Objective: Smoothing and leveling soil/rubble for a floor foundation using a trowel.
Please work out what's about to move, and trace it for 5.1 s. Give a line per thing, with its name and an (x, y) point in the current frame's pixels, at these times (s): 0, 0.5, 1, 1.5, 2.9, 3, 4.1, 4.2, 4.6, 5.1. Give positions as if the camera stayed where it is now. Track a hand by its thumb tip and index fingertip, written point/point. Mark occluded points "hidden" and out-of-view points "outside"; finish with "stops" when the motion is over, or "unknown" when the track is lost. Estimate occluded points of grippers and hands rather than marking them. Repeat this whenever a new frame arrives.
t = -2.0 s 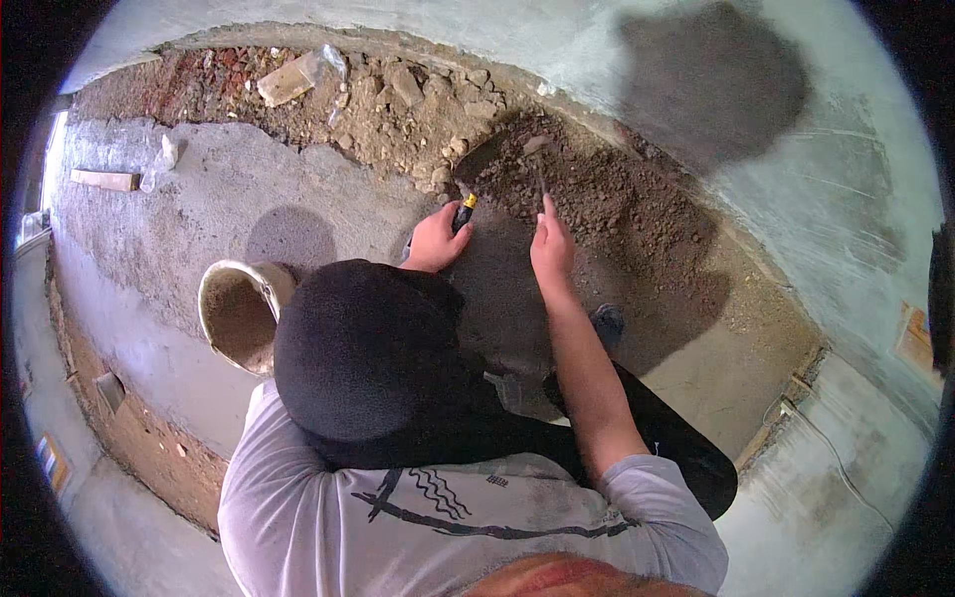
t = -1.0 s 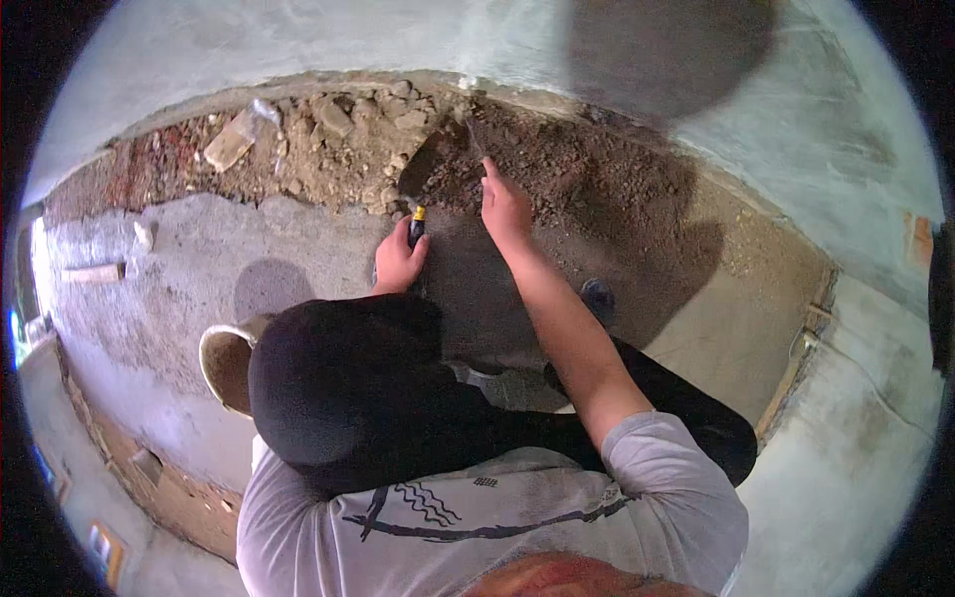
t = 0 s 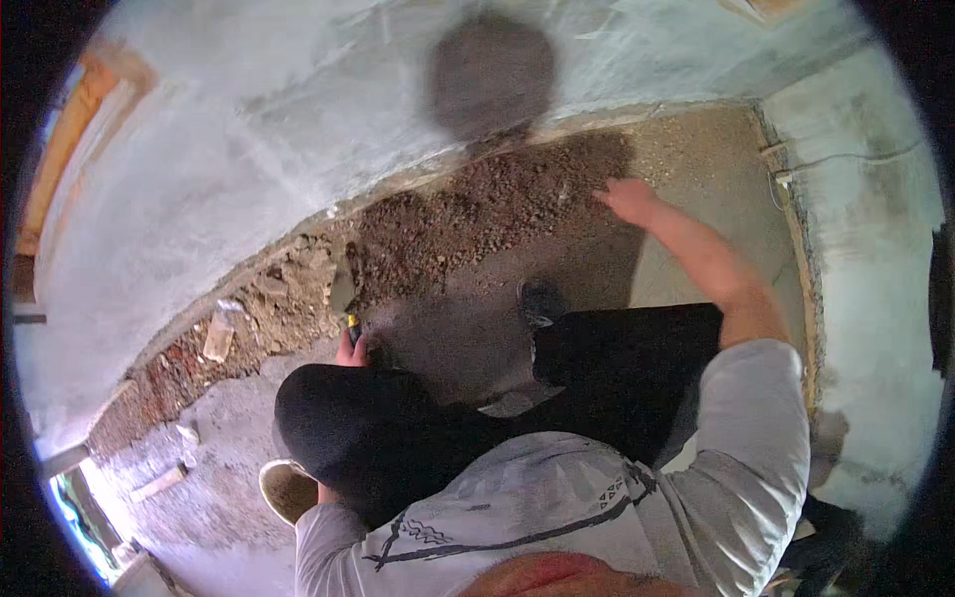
trowel with black and yellow handle: (348, 309) (270, 318) (408, 296) (450, 258) (597, 159) (580, 179) (585, 182) (595, 181) (544, 208) (577, 191)
hammer with orange handle: (592, 196) (599, 253) (474, 299) hidden (482, 307) stops
left hand: (364, 338)/(351, 328) (263, 358)/(260, 344) (400, 329)/(408, 322) (476, 283)/(469, 284) (404, 378)/(390, 346) (411, 375)/(398, 341) (417, 371)/(404, 336) (416, 372)/(403, 337) (419, 383)/(406, 349) (411, 385)/(400, 352)
right hand: (604, 201)/(604, 190) (604, 269)/(604, 257) (496, 308)/(482, 299) (472, 297)/(459, 299) (603, 174)/(602, 164) (588, 186)/(585, 179) (585, 198)/(589, 187) (586, 203)/(590, 190) (548, 232)/(551, 208) (577, 216)/(582, 199)

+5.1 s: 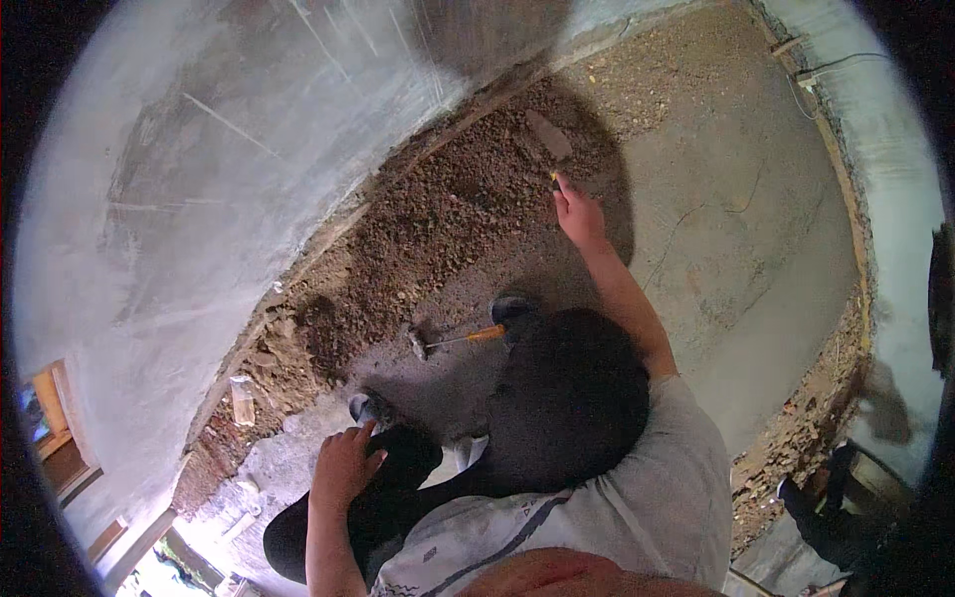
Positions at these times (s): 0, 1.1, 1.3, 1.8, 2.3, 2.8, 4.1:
trowel with black and yellow handle: (554, 164) (550, 173) (517, 202) (559, 171) (516, 202) (439, 290) (429, 369)
hammer with orange handle: (458, 337) (458, 337) (458, 337) (458, 337) (458, 337) (458, 337) (448, 283)
left hand: (385, 455)/(372, 422) (394, 447)/(384, 415) (392, 453)/(381, 419) (391, 453)/(377, 419) (397, 451)/(379, 418) (400, 454)/(384, 419) (390, 505)/(369, 469)
right hand: (560, 195)/(562, 172) (551, 200)/(555, 178) (527, 231)/(526, 205) (564, 199)/(567, 174) (526, 230)/(525, 204) (468, 313)/(451, 286) (469, 289)/(477, 274)

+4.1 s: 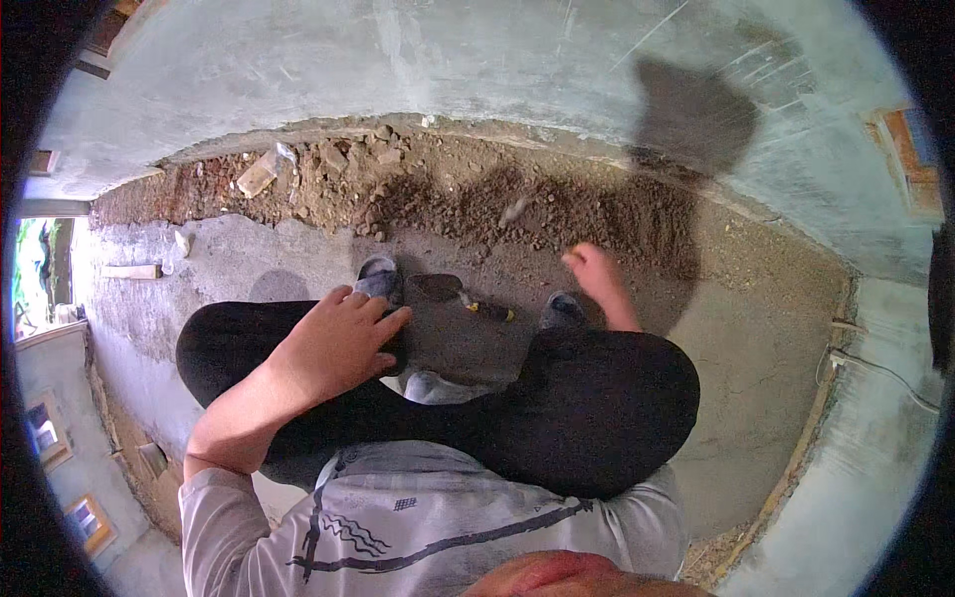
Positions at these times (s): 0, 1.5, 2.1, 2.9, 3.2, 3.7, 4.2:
hammer with orange handle: (552, 245) (667, 233) (654, 235) (584, 221) (597, 209) (584, 227) (573, 240)
left hand: (388, 364)/(404, 313) (412, 327)/(426, 285) (421, 329)/(432, 289) (422, 345)/(433, 309) (409, 349)/(419, 313) stops
right hand: (560, 263)/(570, 259) (662, 242)/(661, 241) (659, 246)/(652, 247) (594, 239)/(592, 234) (595, 235)/(589, 228) (586, 249)/(589, 240) (582, 253)/(586, 245)

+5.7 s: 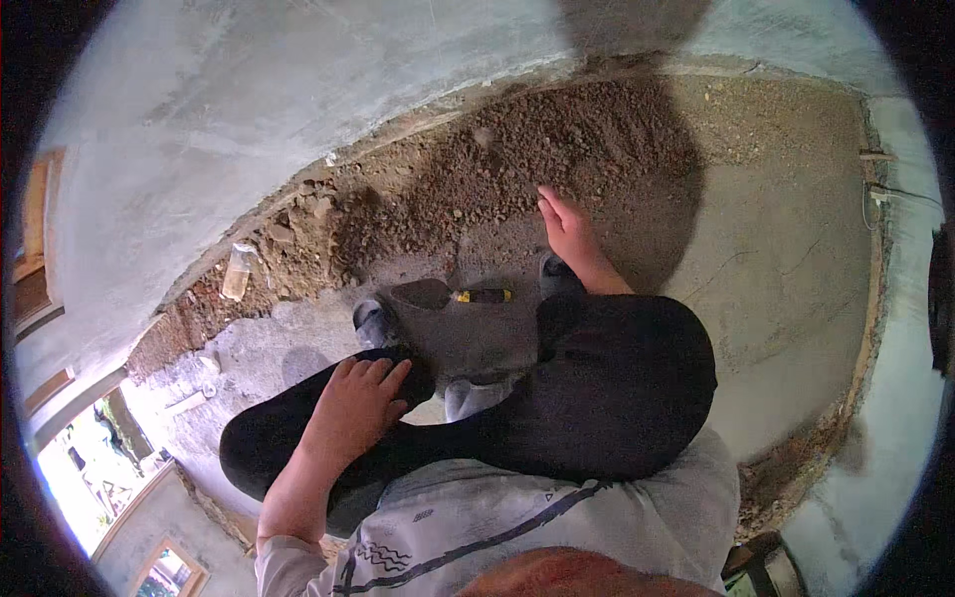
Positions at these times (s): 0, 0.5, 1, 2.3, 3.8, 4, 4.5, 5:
hammer with orange handle: (521, 175) (569, 154) (616, 159) (647, 196) (603, 170) (622, 137) (623, 168) (637, 170)
right hand: (544, 206)/(545, 189) (575, 191)/(576, 176) (614, 195)/(617, 182) (642, 221)/(646, 212) (605, 174)/(610, 167) (620, 168)/(622, 159) (624, 199)/(627, 189) (630, 200)/(631, 190)

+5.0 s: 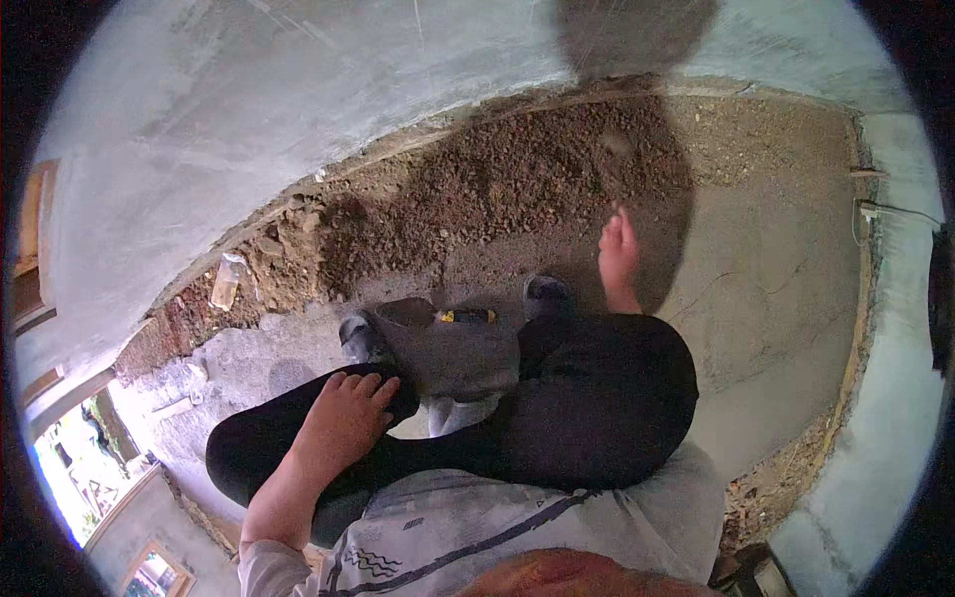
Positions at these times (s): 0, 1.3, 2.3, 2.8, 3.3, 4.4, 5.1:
hammer with orange handle: (616, 188) (605, 188) (574, 191) (499, 197) (509, 197) (575, 234) (609, 195)
right hand: (608, 218)/(610, 207) (609, 205)/(615, 198) (577, 211)/(575, 195) (538, 214)/(523, 198) (534, 221)/(521, 206) (594, 267)/(593, 255) (626, 215)/(620, 201)

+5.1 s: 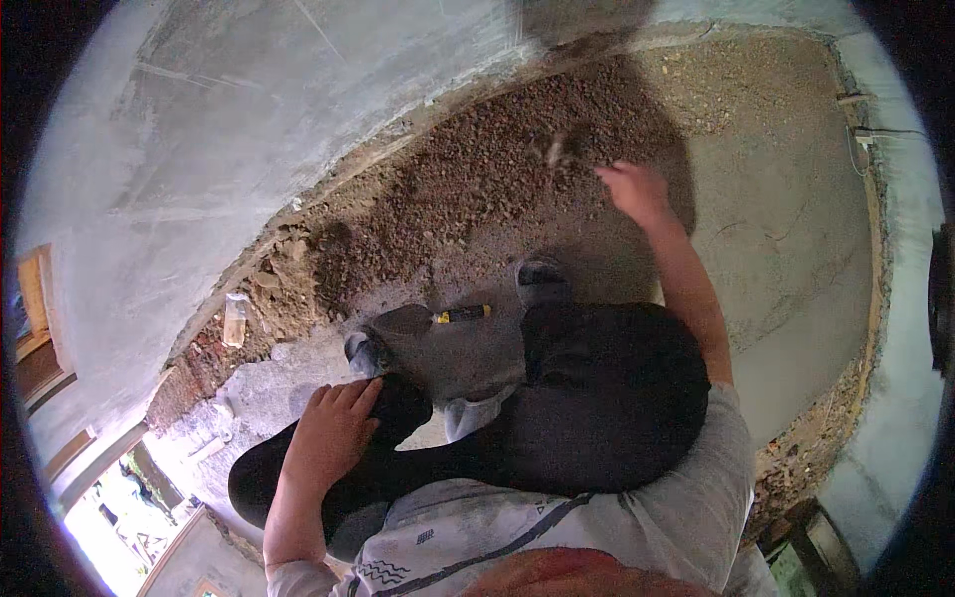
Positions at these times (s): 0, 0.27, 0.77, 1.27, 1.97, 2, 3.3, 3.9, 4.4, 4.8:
hammer with orange handle: (592, 167) (632, 149) (574, 167) (567, 170) (580, 176) (583, 177) (603, 176) (606, 134) (597, 155) (589, 169)
right hand: (614, 185)/(605, 172) (639, 173)/(638, 162) (583, 188)/(582, 178) (566, 185)/(575, 177) (587, 197)/(593, 187) (589, 194)/(596, 185) (607, 196)/(614, 188) (604, 173)/(606, 159) (593, 186)/(596, 169) (587, 199)/(587, 186)

